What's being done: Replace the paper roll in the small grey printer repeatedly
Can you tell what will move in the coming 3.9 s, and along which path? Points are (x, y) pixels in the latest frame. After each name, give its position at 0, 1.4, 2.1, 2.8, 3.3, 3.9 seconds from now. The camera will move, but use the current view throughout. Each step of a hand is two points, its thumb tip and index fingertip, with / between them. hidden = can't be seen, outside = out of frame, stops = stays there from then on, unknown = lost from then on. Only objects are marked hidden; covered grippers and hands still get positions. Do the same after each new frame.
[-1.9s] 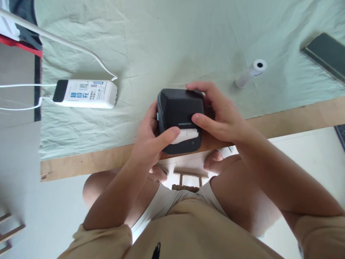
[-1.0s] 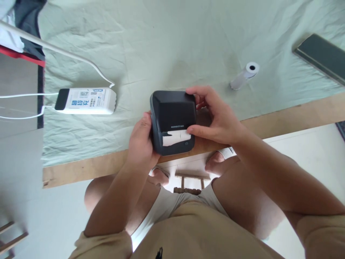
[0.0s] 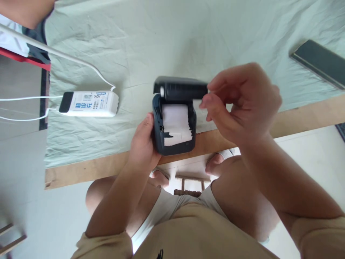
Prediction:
thick white paper roll with narrow core: (242, 81) (242, 81) (239, 80) (179, 118) (179, 124) hidden
left hand: (150, 108)/(161, 115) (150, 111)/(164, 116) (158, 110)/(167, 120) (167, 114)/(173, 118) (181, 134)/(165, 106) (172, 124)/(167, 112)
right hand: (201, 97)/(200, 100) (230, 89)/(232, 63) (231, 91)/(235, 68) (192, 115)/(187, 125) (192, 125)/(192, 118) (185, 119)/(198, 114)

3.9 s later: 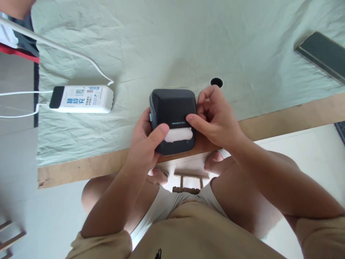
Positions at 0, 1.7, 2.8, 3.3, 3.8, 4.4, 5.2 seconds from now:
thick white paper roll with narrow core: hidden hidden hidden hidden hidden (178, 121) (275, 56)
right hand: (184, 116)/(198, 110) (184, 113)/(198, 118) (187, 115)/(203, 119) (188, 118)/(204, 118) (185, 124)/(202, 119) (204, 89)/(228, 104) (262, 49)/(258, 42)

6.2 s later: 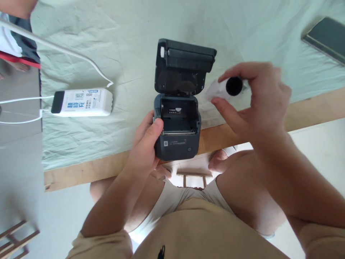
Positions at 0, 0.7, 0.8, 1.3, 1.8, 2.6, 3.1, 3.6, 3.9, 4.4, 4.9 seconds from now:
thin paper roll with wide black core: (225, 89) (227, 96) (235, 96) (178, 114) (176, 125) hidden hidden (182, 123) (182, 123) (179, 118) (236, 72)
left hand: (163, 113)/(171, 114) (163, 111)/(170, 115) (164, 111)/(171, 114) (164, 113)/(169, 113) (179, 132)/(169, 112) (171, 126)/(169, 113) (152, 106)/(168, 111) (151, 105)/(164, 110) (154, 105)/(166, 112) (159, 112)/(169, 115) (162, 110)/(169, 115)
right hand: (210, 100)/(211, 82) (220, 108)/(228, 80) (218, 111)/(228, 89) (190, 111)/(184, 118) (179, 148)/(180, 143) (187, 123)/(180, 97) (188, 123)/(183, 95) (202, 109)/(208, 94) (214, 81)/(221, 92) (187, 108)/(191, 119) (223, 94)/(214, 74)

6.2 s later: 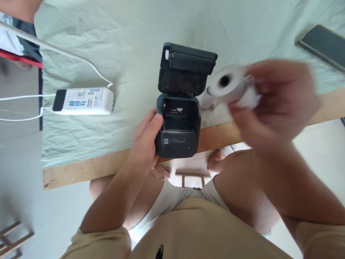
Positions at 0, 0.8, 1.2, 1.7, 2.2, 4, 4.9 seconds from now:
thick white paper roll with narrow core: (229, 86) (178, 112) (177, 123) (179, 127) hidden hidden (248, 71)
left hand: (158, 107)/(169, 113) (161, 109)/(168, 111) (173, 121)/(170, 114) (181, 137)/(168, 109) (174, 119)/(169, 109) (153, 103)/(165, 115) (137, 108)/(155, 111)
right hand: (231, 97)/(231, 79) (183, 116)/(194, 122) (181, 136)/(189, 138) (204, 122)/(207, 118) (185, 129)/(215, 133) unknown

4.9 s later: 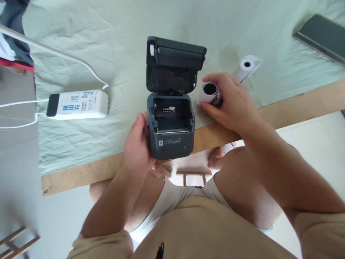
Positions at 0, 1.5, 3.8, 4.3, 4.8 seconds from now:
thin paper roll with wide black core: (208, 94) hidden (224, 80) (206, 97) (206, 97)
left hand: (133, 110)/(150, 113) (176, 134)/(163, 112) unknown
right hand: (200, 106)/(200, 82) (199, 111)/(192, 83) (207, 92)/(213, 86) (233, 80)/(236, 47) unknown

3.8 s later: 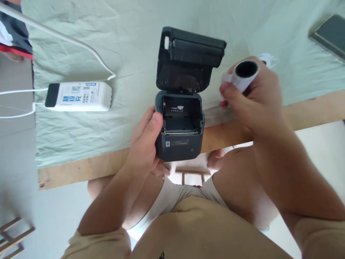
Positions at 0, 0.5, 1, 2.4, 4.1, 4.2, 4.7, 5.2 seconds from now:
thin paper roll with wide black core: (241, 77) (220, 94) stops
thick white paper roll with narrow core: (266, 60) (266, 60) hidden hidden hidden (288, 40) (254, 71) (284, 63)
right hand: (219, 89)/(225, 84) (248, 79)/(255, 42) unknown

